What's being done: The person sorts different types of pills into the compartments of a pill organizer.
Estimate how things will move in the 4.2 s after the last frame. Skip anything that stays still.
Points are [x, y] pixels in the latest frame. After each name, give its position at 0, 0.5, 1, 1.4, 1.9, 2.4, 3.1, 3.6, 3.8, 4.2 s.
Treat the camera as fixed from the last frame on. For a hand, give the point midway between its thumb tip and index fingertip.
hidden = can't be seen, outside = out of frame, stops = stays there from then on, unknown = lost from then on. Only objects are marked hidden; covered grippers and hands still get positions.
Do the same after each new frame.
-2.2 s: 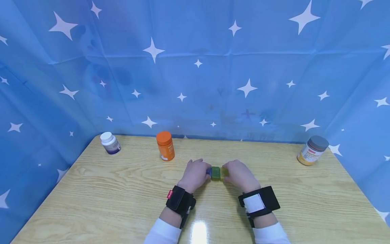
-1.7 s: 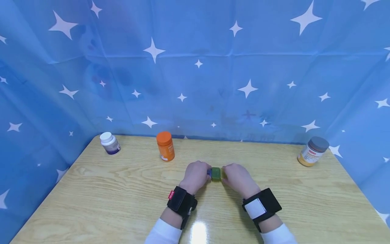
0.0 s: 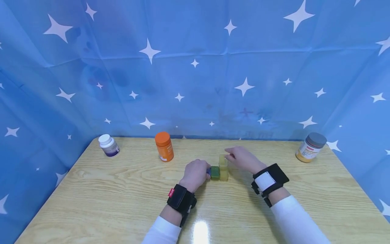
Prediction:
white and yellow labelled pill bottle: [309, 150] [309, 150] [304, 151] [302, 150] [223, 184] [218, 200] stops
grey bottle cap with orange inner rim: [316, 140] [316, 140] [313, 140] [310, 139] [226, 171] [220, 189] stops
left hand: [210, 174] [206, 164] [202, 162] [199, 160] [197, 155] [197, 154] [228, 187] [228, 187] [228, 187] [226, 190]
right hand: [224, 153] [308, 120] [310, 140] [306, 138] [224, 172] [217, 191] [217, 192] [221, 187] [226, 183] [212, 187]

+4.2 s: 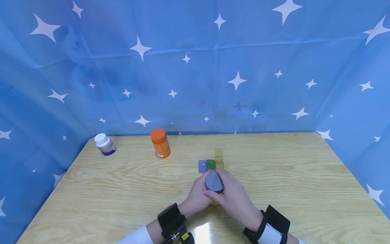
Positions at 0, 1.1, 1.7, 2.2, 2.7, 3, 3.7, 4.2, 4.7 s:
grey bottle cap with orange inner rim: [214, 182] [215, 182] [215, 182] [216, 183] [216, 182] [215, 182] [236, 163] [288, 186] [284, 180]
right hand: [208, 181] [216, 166] [207, 179] [209, 179] [210, 181] [211, 180] [234, 158] [283, 185] [281, 185]

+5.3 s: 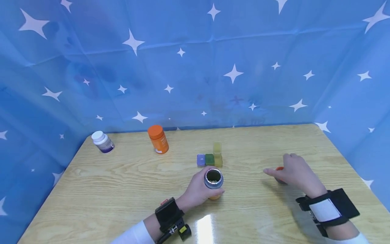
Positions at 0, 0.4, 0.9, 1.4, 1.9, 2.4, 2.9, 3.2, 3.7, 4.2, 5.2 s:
white and yellow labelled pill bottle: [214, 186] [214, 186] [213, 186] [213, 186] [213, 186] [232, 158] [238, 151] [237, 150] [236, 148] [235, 147] [213, 177]
left hand: [220, 180] [221, 180] [212, 181] [202, 159] [203, 161] stops
right hand: [269, 171] [215, 173] [206, 179] [207, 179] [207, 179] [224, 157] [224, 152] [223, 151] [222, 151] [222, 150] [207, 172]

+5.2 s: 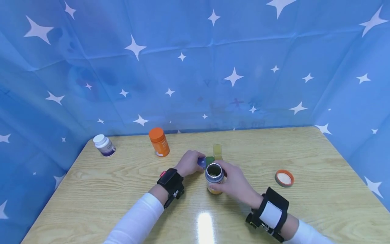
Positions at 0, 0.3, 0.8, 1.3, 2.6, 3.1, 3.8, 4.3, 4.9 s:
white and yellow labelled pill bottle: [215, 180] [210, 188] [210, 188] [210, 188] [211, 187] [211, 188] [211, 188] [210, 188] [212, 191]
grey bottle cap with orange inner rim: [284, 178] [284, 178] [284, 178] [284, 178] [282, 177] [282, 178] [228, 175] [224, 173] [209, 179]
left hand: [204, 164] [204, 164] [204, 157] [214, 174] [219, 179] stops
right hand: [208, 174] [204, 182] [205, 182] [205, 183] [274, 177] [278, 179] [225, 176] [217, 172] [205, 179]

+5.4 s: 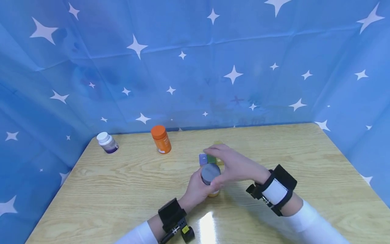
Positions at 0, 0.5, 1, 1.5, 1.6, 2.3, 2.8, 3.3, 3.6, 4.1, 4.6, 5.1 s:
white and yellow labelled pill bottle: [212, 186] [212, 187] [211, 187] [212, 187] [212, 187] [211, 187] [212, 185] [212, 185] [229, 165] [287, 142] stops
grey bottle cap with orange inner rim: [210, 174] [211, 173] [211, 173] [211, 174] [211, 174] [211, 174] [213, 174] [212, 174] [233, 155] [293, 130] stops
left hand: [218, 175] [218, 175] [217, 174] [219, 176] [218, 175] [218, 175] [218, 181] [217, 184] [212, 184] [212, 186] [207, 164] [207, 160]
right hand: [204, 169] [205, 171] [207, 169] [202, 164] [204, 169] [208, 170] [209, 177] [209, 178] [228, 158] [287, 132] [287, 136] [287, 137]

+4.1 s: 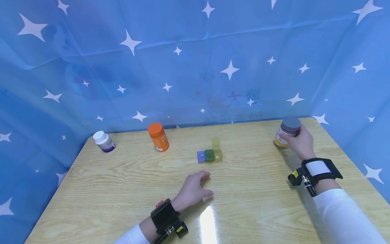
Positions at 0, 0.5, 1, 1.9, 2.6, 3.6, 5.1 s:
left hand: [211, 182] [205, 161] [205, 157] [205, 156] [205, 158] [205, 159] [205, 156]
right hand: [285, 128] [285, 131] [285, 132] [223, 130] [216, 151] [209, 158] [207, 155]

